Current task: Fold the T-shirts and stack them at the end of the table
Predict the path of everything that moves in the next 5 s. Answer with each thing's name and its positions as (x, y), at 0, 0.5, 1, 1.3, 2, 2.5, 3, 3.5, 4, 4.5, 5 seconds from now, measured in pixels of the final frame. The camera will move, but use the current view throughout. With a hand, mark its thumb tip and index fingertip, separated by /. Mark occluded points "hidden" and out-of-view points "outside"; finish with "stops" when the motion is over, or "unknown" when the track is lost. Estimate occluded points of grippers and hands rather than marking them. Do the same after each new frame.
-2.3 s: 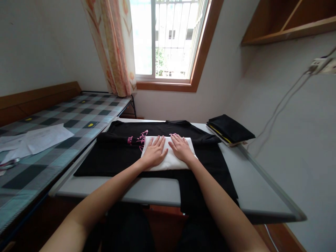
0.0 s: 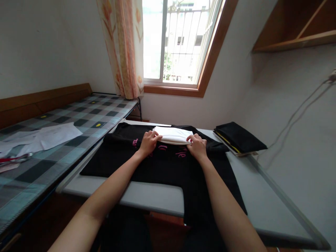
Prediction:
folded white T-shirt: (173, 136) (173, 142) (174, 145) stops
left hand: (155, 140)/(162, 138) (155, 150)/(161, 149) (160, 153)/(159, 152) (164, 145)/(165, 143) (166, 149)/(167, 140) stops
right hand: (189, 145)/(186, 142) (189, 152)/(186, 151) unknown

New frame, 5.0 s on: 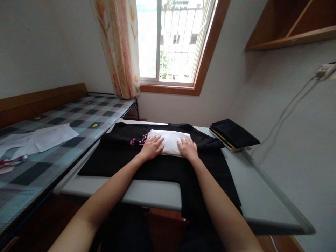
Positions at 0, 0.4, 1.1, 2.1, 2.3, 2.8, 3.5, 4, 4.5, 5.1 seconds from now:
left hand: (163, 146)/(164, 139) (164, 146)/(166, 140) (168, 154)/(174, 149) (166, 145)/(167, 151) (157, 140)/(159, 150) (166, 147)/(167, 145) (166, 152)/(170, 151) (158, 147)/(154, 145) (151, 148)/(149, 140) (152, 141)/(155, 135)
right hand: (178, 142)/(181, 137) (181, 140)/(184, 137) (176, 143)/(176, 138) (192, 135)/(187, 134) (191, 135)/(185, 140) (187, 136)/(184, 137) (176, 152)/(175, 144) (192, 154)/(193, 154) (189, 150)/(195, 155) (191, 140)/(192, 137)

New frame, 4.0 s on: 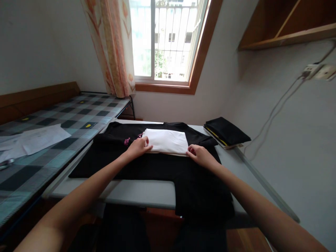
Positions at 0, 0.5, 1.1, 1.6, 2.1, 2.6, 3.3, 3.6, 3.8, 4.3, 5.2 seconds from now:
folded white T-shirt: (166, 141) (165, 142) (166, 138) (201, 126) (230, 122) (242, 114) (235, 128) (233, 131) stops
black T-shirt with pink lettering: (156, 160) (156, 160) (156, 160) (156, 160) (156, 160) (156, 160) (156, 160) (156, 160) (156, 160) (157, 150) (155, 150)
left hand: (152, 146)/(148, 145) (146, 148)/(144, 140) (146, 141)/(150, 134) (175, 114)/(175, 115) (202, 107)/(204, 108) (219, 103)/(218, 98) (214, 117)/(212, 114) (209, 124)/(210, 120) (200, 129)/(202, 126) (152, 132)/(149, 133) (139, 128)/(134, 126)
right hand: (187, 152)/(188, 153) (184, 148)/(189, 154) (185, 138)/(186, 136) (231, 116)/(230, 118) (267, 114)/(266, 115) (273, 113)/(272, 113) (246, 137)/(246, 137) (237, 145)/(237, 146) (237, 145)/(238, 145) (202, 144)/(200, 142) (172, 132)/(178, 128)

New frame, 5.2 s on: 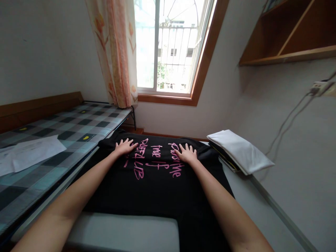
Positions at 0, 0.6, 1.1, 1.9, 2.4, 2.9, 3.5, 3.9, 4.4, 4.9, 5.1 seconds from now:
black T-shirt with pink lettering: (155, 170) (156, 168) (156, 163) (156, 157) stops
left hand: (138, 144)/(133, 140) (137, 141)/(132, 137) (134, 143)/(129, 138) (134, 144)/(131, 142) (135, 154)/(135, 151) (136, 167)/(135, 160) (135, 168)/(136, 163) (135, 169)/(136, 164) (135, 169)/(136, 163) (139, 167)/(135, 165) (138, 163)/(135, 160)
right hand: (174, 149)/(180, 144) (181, 146)/(184, 144) (180, 148)/(184, 142) (183, 148)/(184, 146) (186, 171)/(188, 162) (196, 176)/(197, 169) (199, 176)/(198, 170) (200, 177)/(199, 171) (200, 177)/(199, 170) (198, 180)/(195, 172) (197, 181)/(194, 174)

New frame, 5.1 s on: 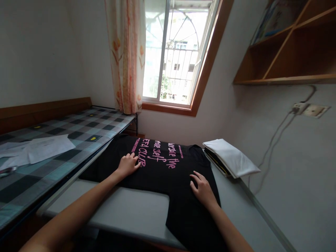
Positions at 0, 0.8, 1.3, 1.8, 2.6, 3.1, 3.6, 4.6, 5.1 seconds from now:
left hand: (141, 162)/(138, 159) (136, 163)/(137, 159) (119, 160)/(119, 155) (108, 159)/(109, 153) (118, 164)/(122, 164) (122, 166)/(124, 167) (121, 164)/(123, 164) (175, 219)/(189, 213) (175, 169)/(174, 167)
right hand: (192, 180)/(189, 175) (202, 178)/(199, 177) (198, 177)/(199, 173) (207, 175)/(207, 174) (213, 178)/(215, 179) (214, 178)/(215, 181) (214, 183)/(215, 183) (217, 181)/(217, 183) (217, 176)/(213, 180)

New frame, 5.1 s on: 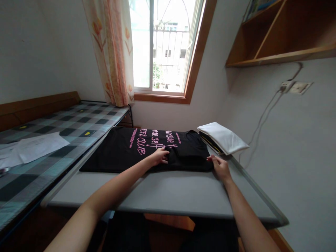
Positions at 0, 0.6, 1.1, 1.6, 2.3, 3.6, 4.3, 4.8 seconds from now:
left hand: (173, 153)/(171, 151) (173, 161)/(172, 155) (171, 160)/(170, 153) (171, 157)/(172, 154) (168, 157)/(168, 155) (170, 157)/(167, 152) (173, 157)/(174, 157) (175, 146)/(170, 143)
right hand: (211, 155)/(208, 159) (197, 155)/(199, 158) (204, 159)/(204, 158) (203, 159)/(204, 159) (205, 159)/(208, 165) (204, 159)/(207, 162) stops

